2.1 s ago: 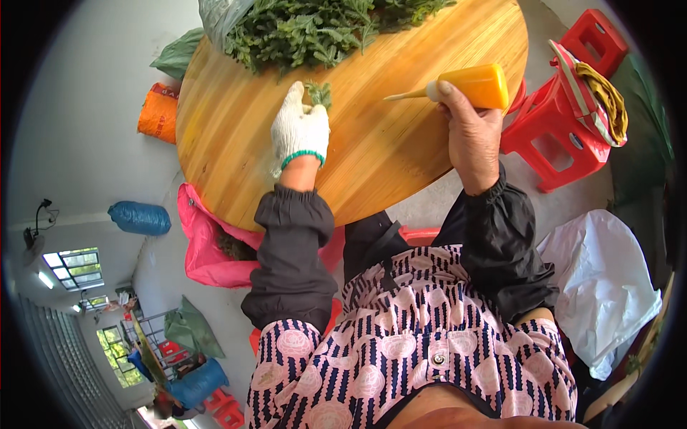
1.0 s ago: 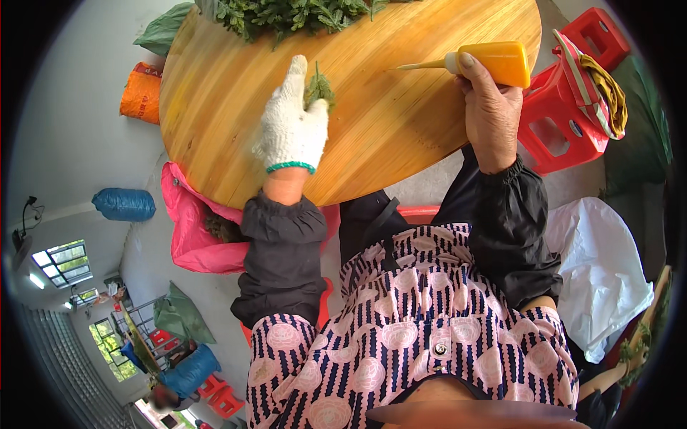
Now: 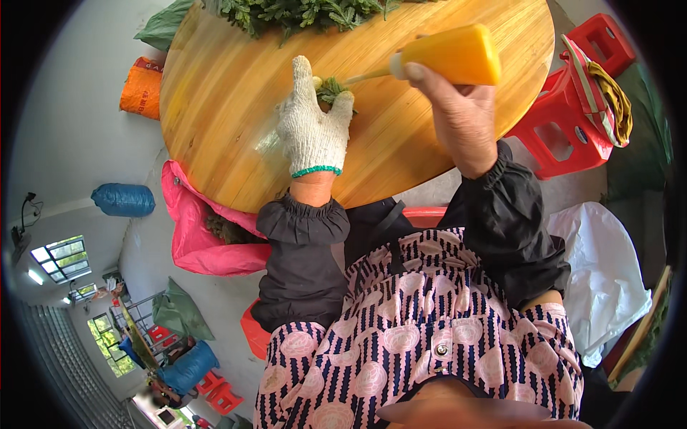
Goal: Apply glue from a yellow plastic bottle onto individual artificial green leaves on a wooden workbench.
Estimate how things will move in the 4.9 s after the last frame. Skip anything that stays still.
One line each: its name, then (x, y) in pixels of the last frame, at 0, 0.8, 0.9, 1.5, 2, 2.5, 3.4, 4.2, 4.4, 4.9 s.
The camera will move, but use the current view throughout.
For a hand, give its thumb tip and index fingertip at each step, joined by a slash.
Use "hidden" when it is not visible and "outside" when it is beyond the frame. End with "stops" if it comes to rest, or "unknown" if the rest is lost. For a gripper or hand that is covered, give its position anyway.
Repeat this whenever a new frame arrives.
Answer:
yellow glue bottle: (451, 58) (401, 56) (400, 59) (412, 69) (424, 80) (419, 75) (427, 82) (428, 99) (433, 104) (437, 109)
artificial green leaf sprig: (332, 91) (336, 95) (333, 98) (345, 99) (348, 94) (344, 96) (351, 95) (346, 95) (346, 94) (322, 113)
left hand: (344, 99)/(302, 64) (349, 102)/(314, 66) (347, 104)/(314, 70) (347, 106)/(334, 75) (345, 103)/(335, 75) (352, 105)/(334, 76) (340, 106)/(337, 72) (338, 101)/(332, 73) (336, 102)/(332, 75) (318, 116)/(316, 99)
right hand: (414, 67)/(416, 46) (354, 94)/(365, 69) (355, 97)/(366, 71) (369, 95)/(372, 73) (378, 105)/(387, 83) (370, 99)/(381, 80) (379, 104)/(386, 85) (383, 117)/(394, 89) (387, 122)/(396, 92) (408, 116)/(413, 94)

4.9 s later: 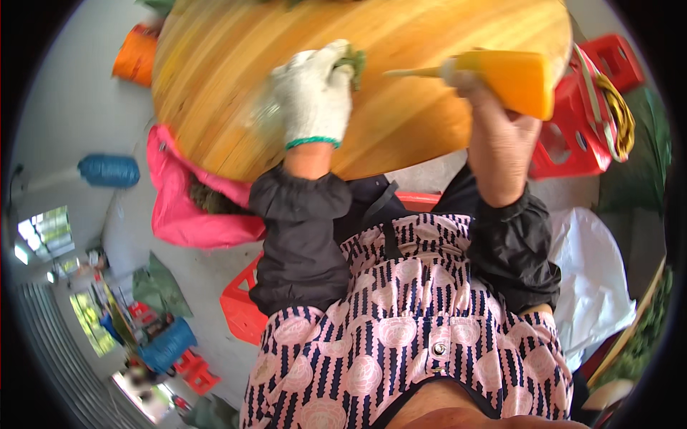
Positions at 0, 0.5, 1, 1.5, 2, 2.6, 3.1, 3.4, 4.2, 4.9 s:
yellow glue bottle: (500, 79) (537, 83) (569, 64) (570, 63) (570, 62) (572, 59) (560, 58) (569, 59) (555, 55) (565, 70)
artificial green leaf sprig: (352, 64) (184, 172) hidden hidden hidden hidden hidden hidden hidden hidden
left hand: (346, 66)/(348, 47) (187, 173)/(182, 173) outside (363, 2)/outside outside outside outside outside (319, 32)/outside (376, 35)/outside
right hand: (468, 79)/(475, 58) (517, 64)/(528, 52) (556, 47)/(548, 43) (558, 48)/(546, 44) (555, 47)/(543, 45) (556, 45)/(544, 42) (537, 45)/(531, 40) (552, 42)/(539, 38) (538, 39)/(523, 37) (551, 54)/(543, 45)

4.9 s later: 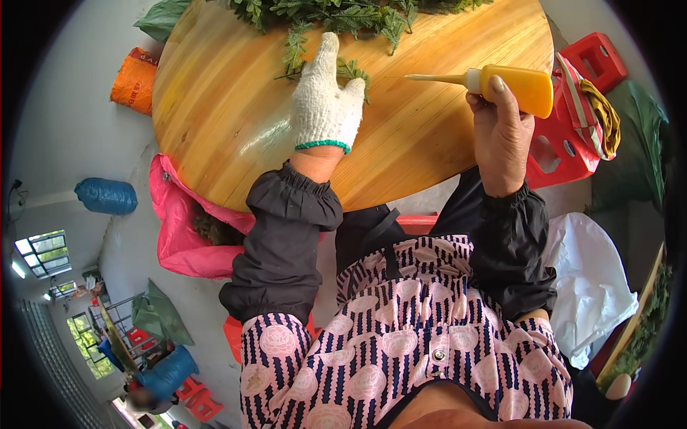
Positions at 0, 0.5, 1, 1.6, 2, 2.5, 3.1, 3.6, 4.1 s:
yellow glue bottle: (514, 88) (498, 83) (466, 58) (451, 47) (459, 53) (464, 69) (465, 89) (476, 93) (498, 103)
artificial green leaf sprig: (352, 74) (373, 72) (380, 68) (378, 68) (385, 65) (390, 75) (386, 78) (379, 78) (237, 156)
left hand: (354, 83)/(333, 39) (368, 79)/(367, 34) (381, 77)/(362, 31) (383, 77)/(361, 34) (383, 77)/(377, 41) (377, 81)/(382, 52) (376, 81)/(379, 53) (367, 79)/(371, 53) (243, 162)/(226, 142)
right hand: (499, 78)/(493, 69) (469, 76)/(471, 66) (420, 69)/(428, 49) (407, 66)/(416, 42) (415, 69)/(422, 54) (418, 84)/(427, 66) (418, 102)/(429, 85) (436, 101)/(441, 86) (472, 94)/(490, 78)

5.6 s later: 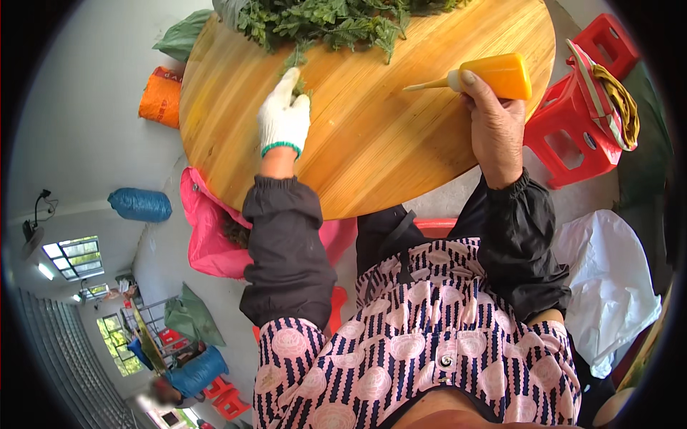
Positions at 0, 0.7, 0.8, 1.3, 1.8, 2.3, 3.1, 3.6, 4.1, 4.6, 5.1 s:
yellow glue bottle: (493, 77) (483, 76) (466, 67) (377, 51) (362, 63) (377, 63) (395, 74) (409, 86) (415, 92) (412, 102) (417, 112)
artificial green leaf sprig: (299, 88) (329, 80) (331, 80) (336, 75) (339, 76) (341, 74) (348, 80) stops
left hand: (305, 97)/(299, 68) (322, 91)/(320, 58) (322, 90)/(320, 56) (332, 93)/(309, 51) (335, 93)/(314, 52) (337, 92)/(325, 58) (333, 90)/(338, 63) (333, 88)/(338, 64) (338, 86)/(334, 69) stops
right hand: (471, 71)/(467, 71) (458, 71)/(453, 66) (438, 67)/(435, 61) (336, 84)/(339, 58) (325, 92)/(335, 69) (340, 93)/(343, 71) (358, 98)/(360, 80) (367, 107)/(370, 88) (373, 110)/(379, 83) (371, 117)/(379, 93) (375, 127)/(385, 94)

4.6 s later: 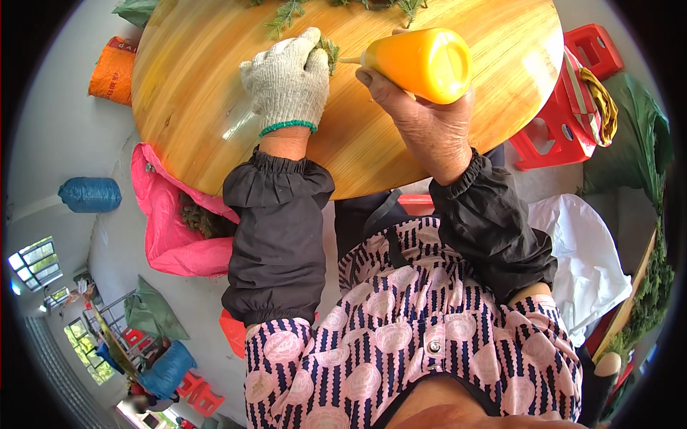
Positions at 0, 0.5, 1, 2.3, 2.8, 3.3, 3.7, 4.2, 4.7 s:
yellow glue bottle: (419, 64) (424, 76) (472, 76) (508, 58) (506, 66) (507, 62) (504, 61) (514, 68) (519, 79)
artificial green leaf sprig: (328, 53) (330, 52) (296, 72) hidden hidden hidden hidden hidden hidden
artificial green leaf sprig: (286, 15) (286, 15) (286, 15) (286, 15) (319, 58) (307, 46) (319, 46) (332, 44) (364, 52)
left hand: (317, 51)/(315, 36) (318, 51)/(316, 35) (283, 72)/(282, 50) (275, 53)/(276, 25) (296, 62)/(327, 31) (271, 55)/(253, 37) (304, 37)/(289, 19) (281, 51)/(267, 20) (352, 40)/(345, 15)
right hand: (367, 78)/(379, 51) (371, 92)/(387, 52) (445, 72)/(450, 59) (502, 51)/(483, 44) (500, 56)/(482, 49) (504, 53)/(484, 44) (501, 53)/(481, 44) (512, 59)/(491, 52) (520, 72)/(500, 60)

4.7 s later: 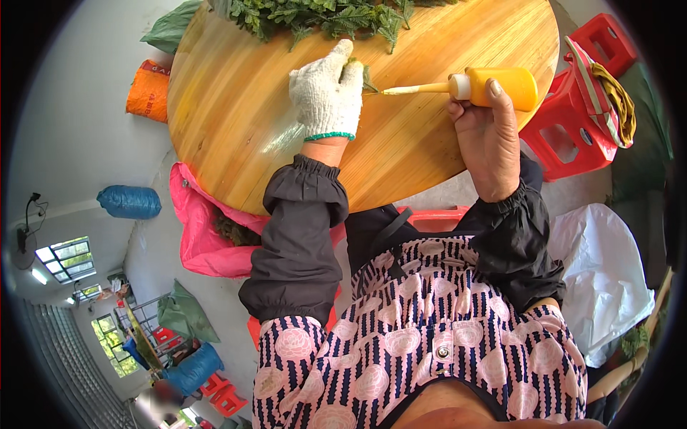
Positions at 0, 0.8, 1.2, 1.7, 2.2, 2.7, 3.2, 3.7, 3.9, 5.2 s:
yellow glue bottle: (497, 88) (441, 33) (420, 29) (432, 24) (451, 33) (458, 44) (457, 55) (472, 87) (465, 96) (526, 57)
artificial green leaf sprig: (364, 77) (360, 65) (360, 65) (364, 63) (368, 63) (373, 69) (367, 71) (320, 97) (223, 149) hidden
left hand: (353, 67)/(345, 45) (370, 80)/(341, 43) (371, 80)/(341, 44) (375, 78)/(347, 44) (377, 79)/(352, 42) (360, 71)/(353, 45) (356, 72)/(351, 47) (307, 96)/(308, 84) (221, 163)/(212, 150) (362, 70)/(350, 34)
right hand: (496, 81)/(479, 72) (394, 52)/(400, 34) (379, 52)/(383, 37) (390, 51)/(396, 31) (406, 57)/(412, 36) (413, 65)/(417, 48) (415, 77)/(419, 61) (455, 78)/(456, 66) (451, 85)/(455, 72) (516, 47)/(513, 42)

